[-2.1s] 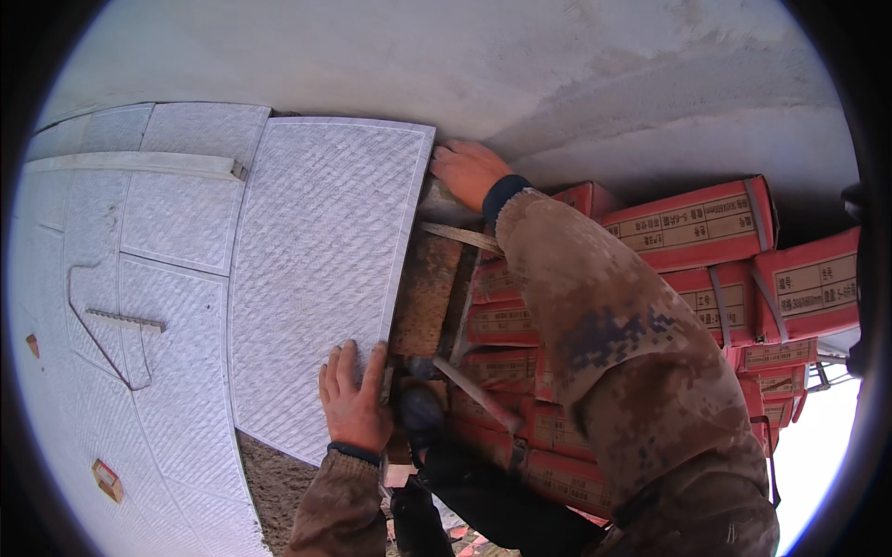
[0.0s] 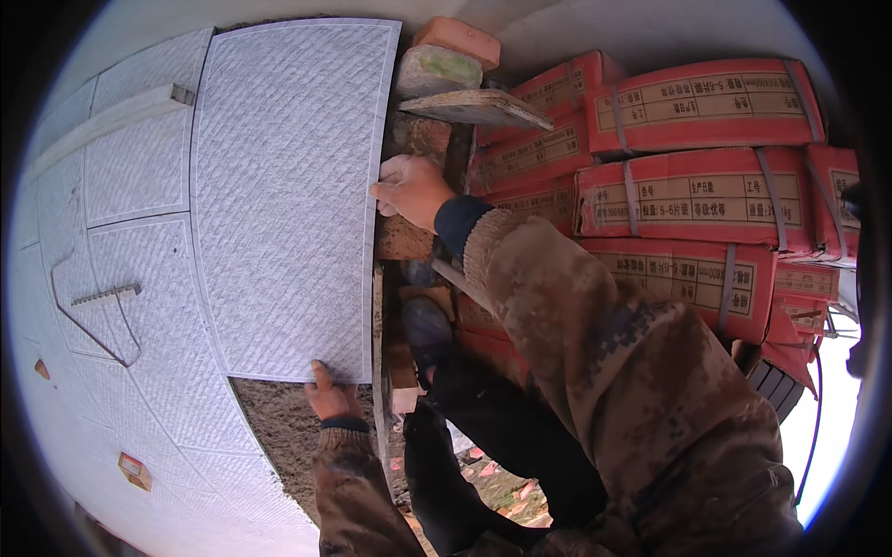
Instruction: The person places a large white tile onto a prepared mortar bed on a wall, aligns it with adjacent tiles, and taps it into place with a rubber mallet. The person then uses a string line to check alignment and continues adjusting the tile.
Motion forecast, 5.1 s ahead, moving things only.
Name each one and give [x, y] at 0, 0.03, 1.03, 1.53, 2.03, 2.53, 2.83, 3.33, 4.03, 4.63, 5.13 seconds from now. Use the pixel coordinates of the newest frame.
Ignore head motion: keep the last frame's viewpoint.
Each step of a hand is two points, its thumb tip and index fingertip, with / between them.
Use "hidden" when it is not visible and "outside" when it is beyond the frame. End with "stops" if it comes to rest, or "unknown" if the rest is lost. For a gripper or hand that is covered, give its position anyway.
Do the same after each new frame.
left hand: [312, 363]/[319, 361] [311, 362]/[319, 361] [302, 381]/[318, 363] [302, 381]/[319, 365] [304, 378]/[321, 360] [309, 364]/[322, 355] [310, 363]/[323, 355] [311, 356]/[322, 349] [315, 365]/[269, 368] [340, 359]/[296, 369] [320, 362]/[291, 363]
right hand: [372, 188]/[374, 186] [371, 189]/[373, 187] [378, 231]/[362, 223] [381, 272]/[371, 265] [380, 275]/[381, 257] [378, 298]/[392, 291] [376, 304]/[385, 291] [379, 304]/[390, 294] [425, 227]/[426, 218] [377, 210]/[381, 196] [379, 211]/[381, 196]

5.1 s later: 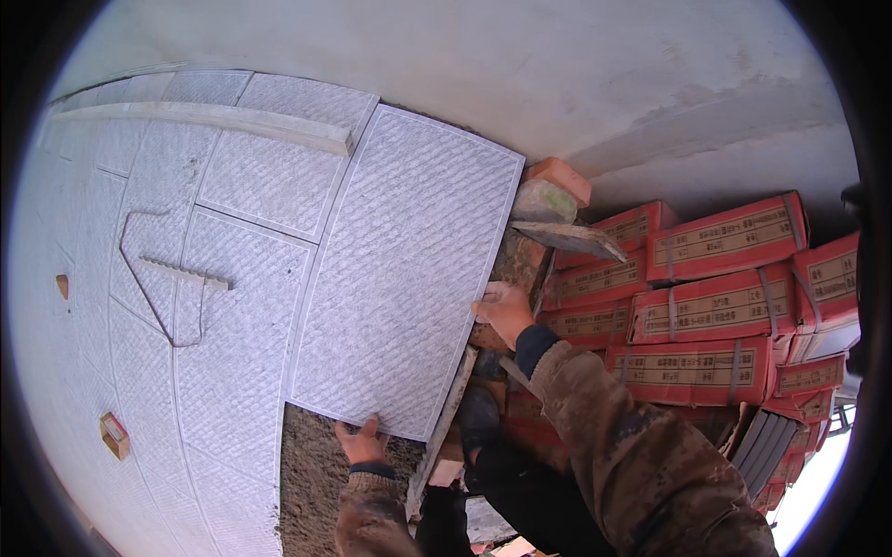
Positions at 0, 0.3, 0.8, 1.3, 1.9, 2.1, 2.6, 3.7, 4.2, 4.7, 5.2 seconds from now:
rubber mallet: [509, 366] [509, 366] [509, 366] [509, 366] [509, 366] [509, 366] [509, 366] [509, 366] [509, 366] [525, 372] [521, 395]
left hand: [377, 419]/[343, 414] [377, 425]/[338, 417] [381, 425]/[341, 411] [391, 421]/[338, 410] [398, 425]/[340, 414] [400, 425]/[341, 413] [403, 426]/[342, 413] [367, 392]/[309, 349] stops
right hand: [473, 304]/[475, 293] [473, 299]/[474, 288] [474, 297]/[477, 292] [477, 297]/[484, 293] [482, 260]/[480, 253] [487, 259]/[481, 255] [494, 256]/[489, 251] [473, 315]/[479, 267] [512, 347]/[520, 325] [546, 393]/[548, 378] [517, 437]/[523, 437]

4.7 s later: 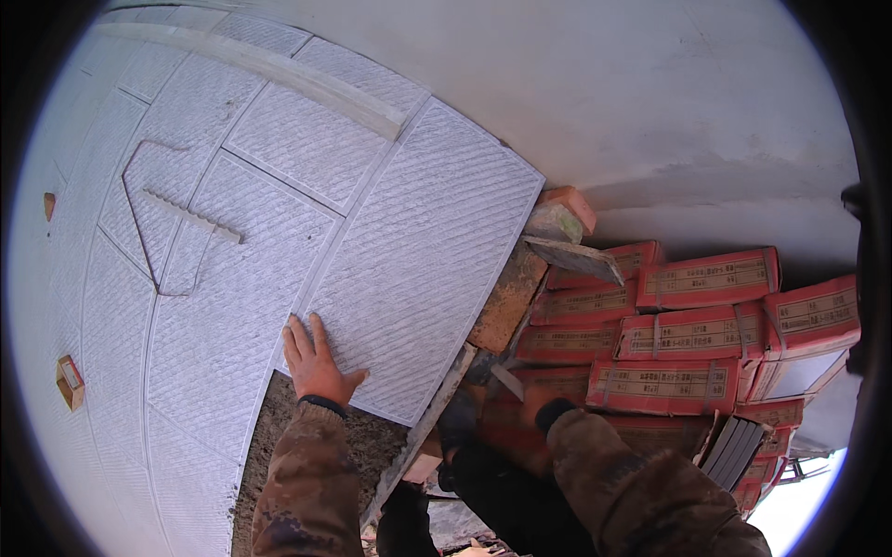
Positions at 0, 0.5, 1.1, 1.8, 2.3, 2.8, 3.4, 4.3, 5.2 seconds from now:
rubber mallet: [506, 379] [504, 398] [500, 337] [472, 322] [478, 338] [487, 338] [474, 336] [478, 335] [488, 351]
left hand: [362, 374]/[312, 316] [360, 374]/[313, 316] [372, 385]/[332, 321] [375, 383]/[335, 320] [353, 381]/[294, 339] [355, 382]/[295, 342] [357, 381]/[296, 341] [357, 386]/[296, 350] [373, 405]/[309, 379]
right hand: [523, 402]/[526, 388] [496, 438]/[502, 439] [490, 392]/[493, 392] [475, 366]/[480, 363] [480, 382]/[485, 374] [487, 382]/[492, 382] [487, 375]/[492, 378] [486, 379]/[491, 380] [488, 385]/[494, 384]

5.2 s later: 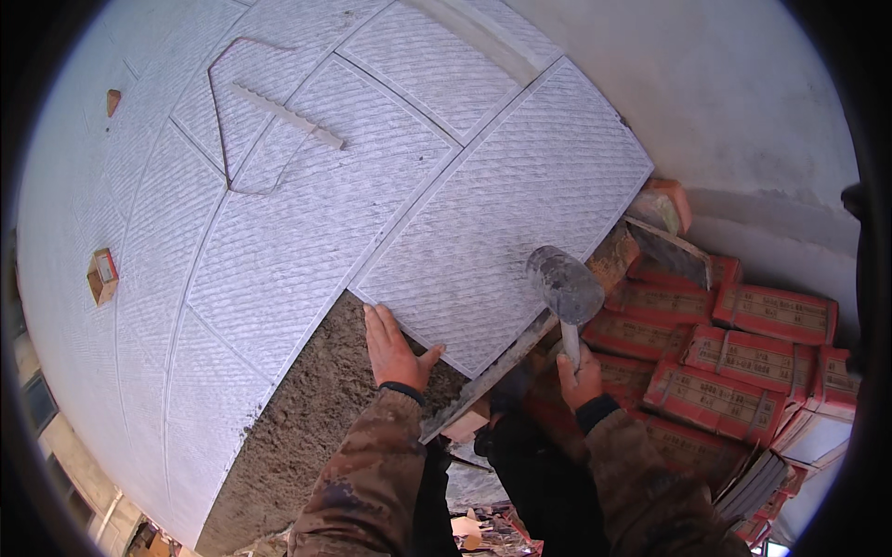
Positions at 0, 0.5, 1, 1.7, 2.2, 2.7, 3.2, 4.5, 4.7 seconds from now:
rubber mallet: [569, 320] [546, 311] [543, 309] [544, 316] [557, 323] [552, 317] [554, 310] [618, 231] [621, 233]
right hand: [558, 356]/[562, 357] [546, 353]/[553, 358] [541, 352]/[548, 356] [539, 356]/[547, 358] [549, 359]/[555, 358] [549, 361]/[553, 365] [555, 357]/[559, 366] [605, 258]/[597, 276] [603, 265]/[595, 281]

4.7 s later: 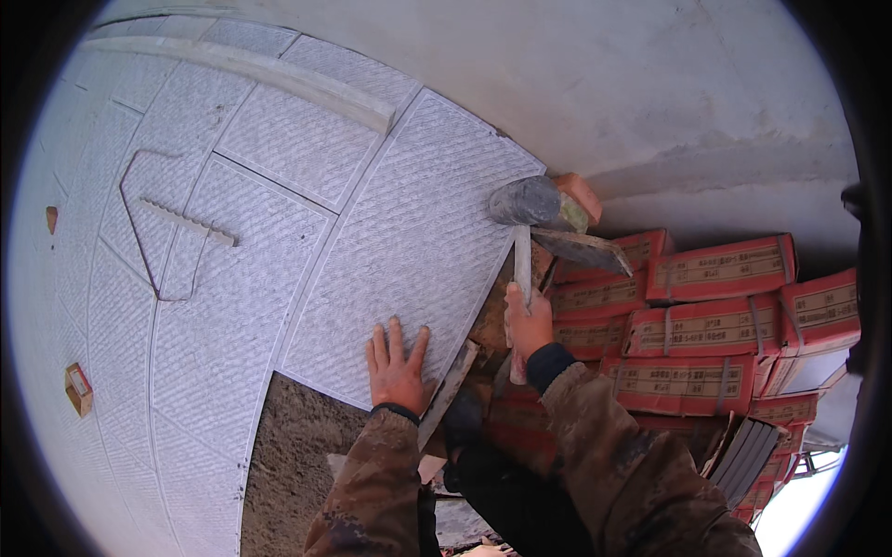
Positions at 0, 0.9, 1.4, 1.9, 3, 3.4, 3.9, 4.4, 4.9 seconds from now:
rubber mallet: [523, 248] [540, 329] [544, 342] stops
long straightedge bar: [240, 61] [240, 61] [240, 61] [240, 61] [264, 107] [294, 136] [303, 145] [280, 143] [265, 136]
left hand: [434, 381]/[426, 329] [228, 355]/[194, 341] [232, 352]/[190, 334] [237, 341]/[190, 315] [241, 347]/[190, 318] [237, 346]/[191, 318] [235, 345]/[190, 317] [240, 344]/[192, 316] [242, 345]/[193, 316]
right hand: [511, 285]/[510, 303] [516, 374]/[519, 378] [521, 391]/[527, 385] [540, 328]/[545, 328] [472, 165]/[478, 150] [519, 203]/[524, 175] [481, 181]/[495, 163] [499, 190]/[509, 169] [492, 196]/[501, 161]

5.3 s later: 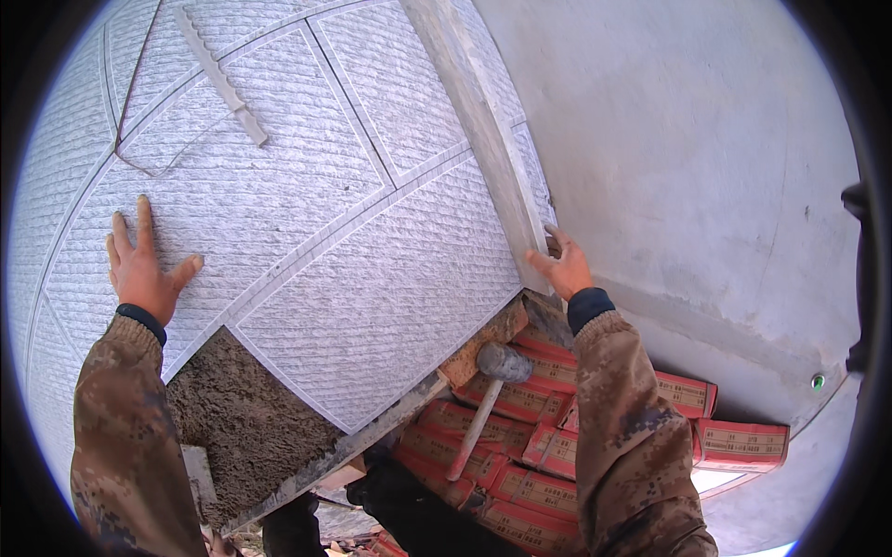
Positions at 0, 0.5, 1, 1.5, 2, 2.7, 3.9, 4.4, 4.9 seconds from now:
long straightedge bar: [467, 91] [480, 117] outside stops
left hand: [179, 263]/[141, 197] [173, 260]/[140, 197] [181, 255]/[141, 192] [192, 310]/[144, 265] [299, 551]/[286, 532] outside/[209, 549] unknown
right hand: [530, 253]/[549, 229] [529, 278]/[546, 251] [547, 294]/[565, 259] [600, 363]/[609, 323] [644, 460]/[650, 427] [638, 523]/[662, 502] [639, 509]/[664, 492] stops

